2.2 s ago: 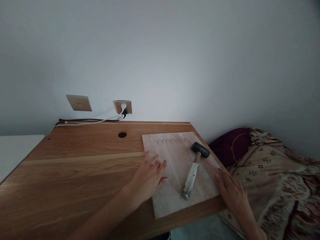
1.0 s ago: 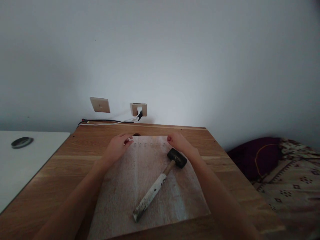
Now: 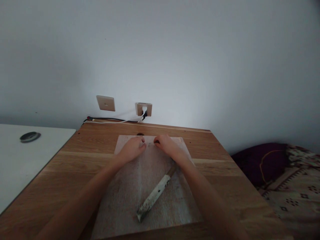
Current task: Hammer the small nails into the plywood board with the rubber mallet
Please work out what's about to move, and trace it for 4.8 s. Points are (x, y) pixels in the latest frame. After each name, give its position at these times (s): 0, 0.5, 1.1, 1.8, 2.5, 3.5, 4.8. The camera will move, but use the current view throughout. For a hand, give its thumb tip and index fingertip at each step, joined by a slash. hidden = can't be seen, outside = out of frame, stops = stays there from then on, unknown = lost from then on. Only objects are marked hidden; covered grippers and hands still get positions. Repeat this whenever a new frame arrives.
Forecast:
plywood board: (150, 178) (150, 178) (150, 178) (150, 178) (150, 178) (111, 164) (108, 163)
left hand: (144, 144)/(144, 145) (142, 137)/(140, 141) (138, 141)/(139, 141) (150, 148)/(150, 151) (150, 164)/(154, 159) (82, 183)/(93, 176) (88, 183)/(90, 173)
right hand: (157, 142)/(153, 144) (151, 144)/(148, 147) (150, 143)/(147, 147) (146, 151)/(141, 152) (196, 177)/(191, 172) (148, 206)/(145, 190) (147, 191)/(143, 178)

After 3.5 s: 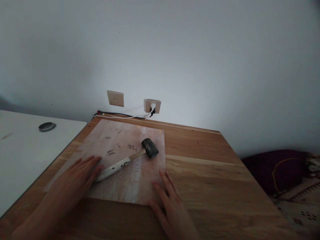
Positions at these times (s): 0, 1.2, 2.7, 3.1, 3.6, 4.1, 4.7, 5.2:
plywood board: (119, 157) (116, 156) (154, 167) (158, 159) stops
rubber mallet with white handle: (127, 161) (127, 161) (174, 168) (163, 139) (137, 131) (135, 131) (121, 133) (119, 135)
left hand: (93, 172)/(102, 167) (98, 174)/(99, 164) (158, 183)/(157, 182) (154, 149)/(150, 157) (134, 137)/(131, 145) (132, 138)/(128, 144) (116, 142)/(113, 144) (115, 143)/(112, 147)
right hand: (153, 201)/(151, 185) (153, 186)/(150, 174) (163, 231)/(165, 199) (170, 200)/(165, 185) (173, 137)/(170, 139) (143, 141)/(139, 141) (143, 140)/(140, 139) (141, 133)/(141, 131)

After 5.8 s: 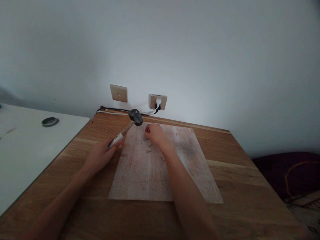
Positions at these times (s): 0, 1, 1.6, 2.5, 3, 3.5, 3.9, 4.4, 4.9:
rubber mallet with white handle: (122, 133) (123, 132) (125, 134) (126, 135) stops
small nail: hidden hidden hidden (144, 137) (149, 128) stops
right hand: (147, 133)/(145, 133) (146, 129)/(141, 130) (144, 132)/(143, 119) (146, 137)/(143, 136) (151, 130)/(148, 129) stops

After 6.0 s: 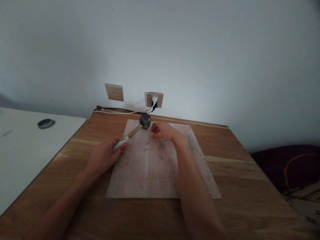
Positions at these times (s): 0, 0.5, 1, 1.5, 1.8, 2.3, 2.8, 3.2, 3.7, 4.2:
rubber mallet with white handle: (130, 136) (131, 134) (131, 134) (129, 133) (129, 133) (133, 131) (135, 133) (136, 134) (129, 131) (134, 131)
small nail: (146, 143) (146, 141) (153, 124) (151, 126) (150, 126) (151, 128) hidden hidden hidden hidden
small nail: (146, 150) (146, 150) (146, 150) (146, 150) (146, 150) (146, 150) (146, 150) (146, 150) (137, 146) (156, 125)
left hand: (124, 144)/(121, 144) (125, 142)/(123, 139) (126, 142)/(123, 139) (124, 140)/(123, 136) (124, 140)/(123, 137) (128, 139)/(126, 135) (130, 140)/(127, 137) (131, 140)/(128, 138) (126, 139)/(124, 136) (130, 137)/(128, 135)
right hand: (154, 137)/(151, 133) (148, 142)/(145, 143) (157, 125)/(150, 124) (152, 128)/(148, 127) (151, 130)/(149, 128) (151, 130)/(150, 120) (154, 132)/(153, 118) (158, 129)/(157, 117) (144, 150)/(138, 152) (159, 126)/(154, 126)

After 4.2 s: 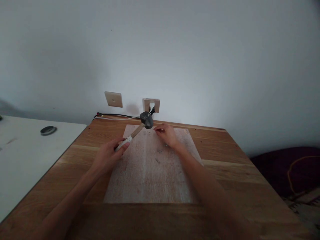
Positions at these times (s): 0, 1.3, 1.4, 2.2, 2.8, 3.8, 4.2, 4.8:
rubber mallet with white handle: (132, 136) (139, 138) (139, 138) (140, 138) (146, 139) (150, 136) stops
small nail: hidden (155, 147) (154, 145) (159, 133) hidden hidden hidden hidden
small nail: hidden hidden hidden hidden (167, 144) (165, 134) hidden hidden
small nail: hidden hidden hidden hidden hidden hidden (169, 140) (172, 133)
left hand: (128, 143)/(127, 141) (135, 144)/(134, 144) (134, 144)/(133, 144) (136, 144)/(135, 143) (142, 145)/(140, 144) (146, 142)/(145, 142) stops
right hand: (157, 131)/(152, 131) (158, 149)/(154, 153) (159, 147)/(153, 149) (161, 135)/(157, 133) (168, 145)/(166, 143) (166, 136)/(165, 129) (170, 143)/(166, 142) (175, 134)/(170, 133)

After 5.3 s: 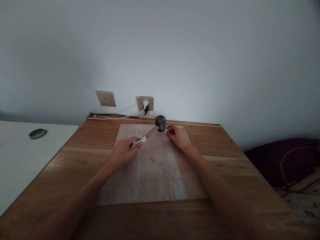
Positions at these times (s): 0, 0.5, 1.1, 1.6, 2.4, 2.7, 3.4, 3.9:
plywood board: (153, 158) (153, 158) (153, 158) (153, 158) (153, 158) (153, 158) (153, 159) (184, 167)
rubber mallet with white handle: (146, 137) (154, 136) (150, 136) (152, 136) (160, 137) (160, 138) (159, 154) (159, 154)
small nail: (152, 159) (152, 159) (153, 159) (175, 129) (174, 134) stops
left hand: (142, 142)/(141, 142) (149, 141)/(148, 141) (146, 142)/(144, 143) (148, 142)/(146, 143) (155, 142)/(154, 142) (155, 144)/(153, 143) (142, 153)/(139, 147) (174, 169)/(169, 159)
right hand: (169, 133)/(165, 130) (174, 136)/(174, 128) (156, 164)/(153, 166) (177, 130)/(174, 129) (174, 136)/(176, 125) (182, 138)/(182, 127) (186, 171)/(186, 161) (223, 174)/(223, 170)

